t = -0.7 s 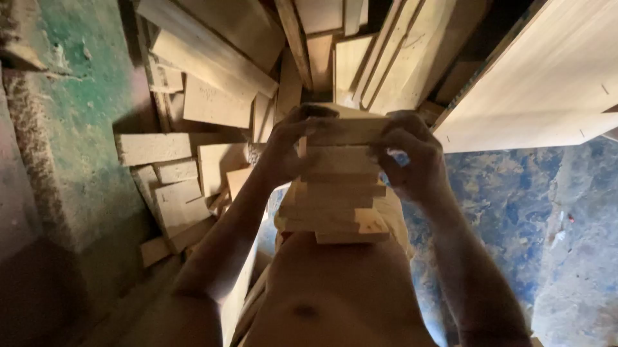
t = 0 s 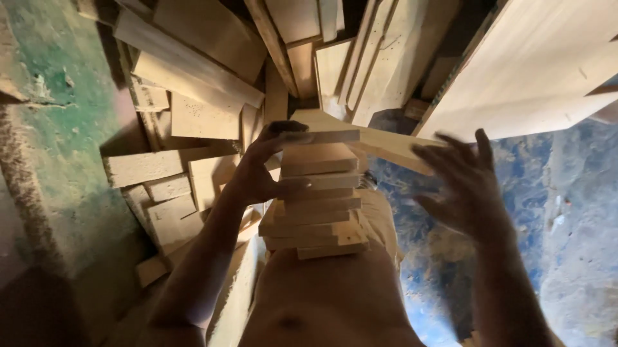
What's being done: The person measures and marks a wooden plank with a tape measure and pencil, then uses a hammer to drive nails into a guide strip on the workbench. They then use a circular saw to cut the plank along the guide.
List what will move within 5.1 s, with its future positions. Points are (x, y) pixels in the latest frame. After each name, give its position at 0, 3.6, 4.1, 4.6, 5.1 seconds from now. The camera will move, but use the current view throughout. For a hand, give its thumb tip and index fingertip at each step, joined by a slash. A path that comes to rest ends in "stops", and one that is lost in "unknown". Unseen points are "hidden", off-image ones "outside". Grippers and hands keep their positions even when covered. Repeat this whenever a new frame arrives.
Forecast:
long knotted wooden plank: (372, 142) outside outside outside outside
left hand: (311, 185)/(310, 137) outside outside outside outside

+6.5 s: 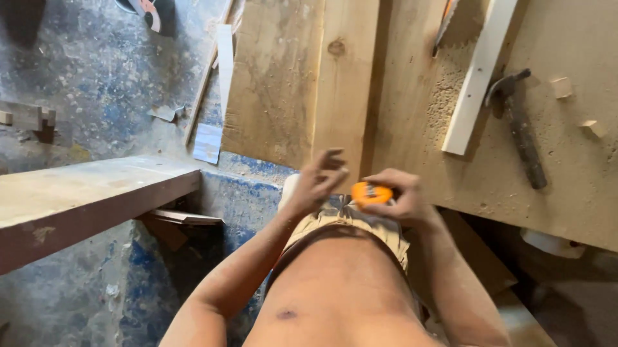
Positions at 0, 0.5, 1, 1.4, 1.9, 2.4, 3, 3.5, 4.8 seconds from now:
long knotted wooden plank: (350, 34) (344, 12) (403, 46) (371, 45) outside (354, 21) stops
orange tape measure: (372, 194) (269, 168) (257, 163) (257, 162) (285, 167) (284, 160) (255, 139) (250, 144) (250, 142)
left hand: (344, 172)/(341, 151) (281, 168)/(279, 159) (265, 155)/(267, 144) (261, 153)/(265, 142) (294, 169)/(294, 141) (293, 165)/(301, 156) (272, 133)/(269, 127) (267, 132)/(265, 129) (264, 133)/(264, 129)
right hand: (366, 206)/(372, 175) (320, 187)/(316, 165) (379, 185)/(405, 180) (349, 180)/(359, 155) (328, 179)/(333, 159) (375, 158)/(375, 156) (367, 125)/(368, 130) (364, 130)/(366, 134) (350, 138)/(368, 131)

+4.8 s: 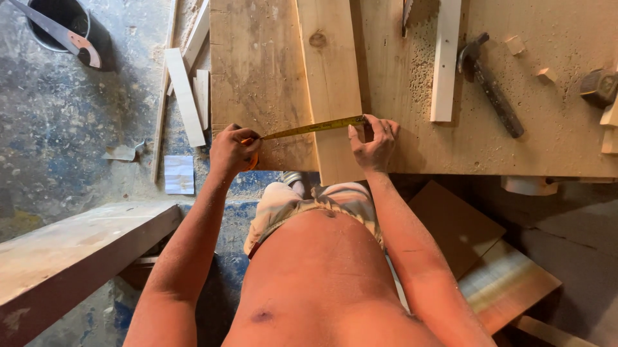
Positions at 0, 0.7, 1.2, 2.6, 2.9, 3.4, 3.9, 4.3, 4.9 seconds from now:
orange tape measure: (249, 154) (248, 155) (249, 162) (280, 127) stops
claw hammer: (491, 87) (491, 87) (491, 87) (505, 120) (470, 93) (486, 76) (484, 53) (497, 49) (515, 44)
white wooden guide strip: (447, 46) (447, 46) (447, 46) (447, 46) (447, 46) (447, 46) outside outside outside
left hand: (260, 142)/(258, 139) (260, 142)/(258, 137) (265, 139)/(266, 136) (430, 132)/(420, 104) (431, 128)/(421, 107) (441, 115)/(425, 104) (452, 103)/(433, 106) (453, 105)/(434, 112) (464, 99)/(445, 111)
right hand: (350, 128)/(365, 117) (349, 128)/(365, 117) (396, 117)/(411, 108) (497, 84)/(496, 89) (465, 54)/(462, 63) (488, 32)/(480, 32) (478, 2)/(477, 16) (487, 17)/(501, 32) (527, 16)/(535, 21)

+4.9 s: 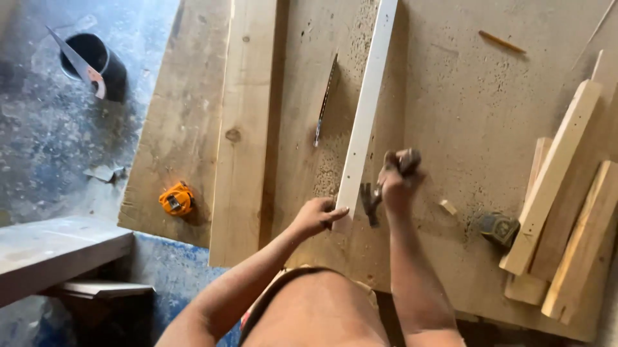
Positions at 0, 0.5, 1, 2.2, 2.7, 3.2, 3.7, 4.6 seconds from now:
claw hammer: (386, 183) (412, 37) (434, 2) (375, 194) (380, 243) (448, 303) (432, 279) (324, 339)
white wooden guide strip: (367, 111) (372, 105) (367, 100) (250, 184) (306, 174) (360, 157) (363, 151) (337, 204)
left hand: (351, 217)/(337, 223) (359, 219)/(347, 210) (338, 215)/(329, 211) (254, 315)/(248, 308) (276, 309)/(271, 293) (325, 254)/(303, 222) (321, 231)/(310, 215) (304, 302)/(289, 289)
right hand: (387, 165)/(388, 173) outside outside (375, 175)/(376, 188) (387, 247)/(386, 261) (535, 334)/(518, 335) (497, 285)/(488, 294) outside/(322, 336)

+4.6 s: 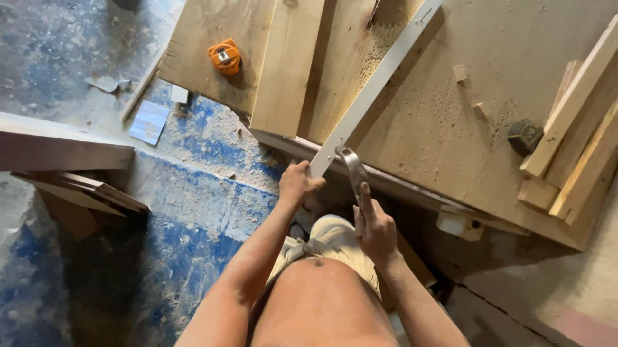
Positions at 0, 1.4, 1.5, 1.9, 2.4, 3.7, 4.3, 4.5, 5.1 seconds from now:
claw hammer: (359, 185) (382, 217) (380, 224) (366, 192) (345, 186) (444, 186) (486, 167) (483, 154) (491, 148)
white wooden guide strip: (377, 82) (303, 184) (276, 222) (272, 229) (273, 231) (372, 139) (436, 42) stops
left hand: (326, 184)/(310, 173) (250, 273)/(240, 258) (226, 309)/(214, 299) (223, 324)/(212, 314) (226, 324)/(215, 311) (287, 249)/(291, 232) (394, 118)/(385, 122) (376, 113)/(378, 118) (409, 108)/(415, 109)
right hand: (356, 207)/(357, 185) (375, 239)/(389, 211) (376, 243)/(385, 215) (356, 218)/(370, 196) (343, 209)/(347, 181) (431, 200)/(456, 179) (476, 176)/(500, 159) (477, 164)/(499, 144) (470, 156)/(472, 148)

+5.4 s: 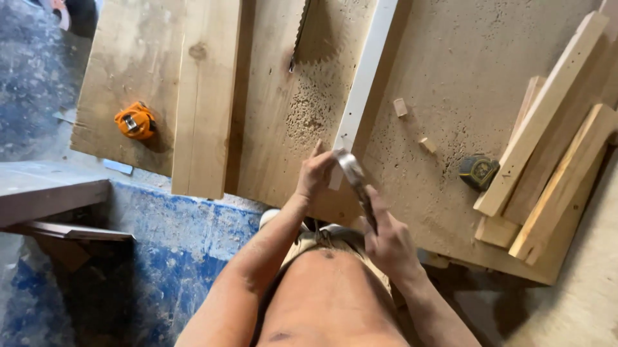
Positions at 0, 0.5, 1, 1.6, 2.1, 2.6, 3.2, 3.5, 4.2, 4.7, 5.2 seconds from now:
long knotted wooden plank: (210, 48) (210, 48) outside outside outside stops
orange tape measure: (136, 121) (136, 121) (136, 121) (136, 121) (136, 121) (146, 115) (146, 118) (144, 113) (202, 99) (212, 54) (219, 58)
claw hammer: (365, 198) (388, 191) (399, 204) stops
white wooden guide strip: (365, 77) (367, 68) (362, 47) (328, 54) (320, 51) (326, 22) (326, 22) (326, 22) (326, 22) (319, 44) (319, 62)
circular saw blade: (300, 33) (300, 33) (300, 33) (300, 33) (300, 33) (302, 15) (301, 25) (301, 2) stops
small metal nail: (341, 152) (307, 118) (262, 72) stops
left hand: (339, 154)/(341, 154) (338, 161)/(337, 144) (227, 102)/(194, 61) (147, 21)/outside (155, 128)/(150, 97) (157, 116)/(152, 87) (159, 113)/(152, 90) (156, 112)/(150, 88) (207, 115)/(206, 51) (226, 42)/(227, 36) (235, 44)/(234, 39)
right hand: (368, 219)/(369, 187) (377, 208)/(393, 193) (341, 128)/(373, 100) (303, 106)/(315, 86) (298, 88)/(314, 66) outside outside (300, 24)/(297, 29) (205, 89)/(204, 77) (295, 62)/(301, 40) (305, 73)/(314, 48)

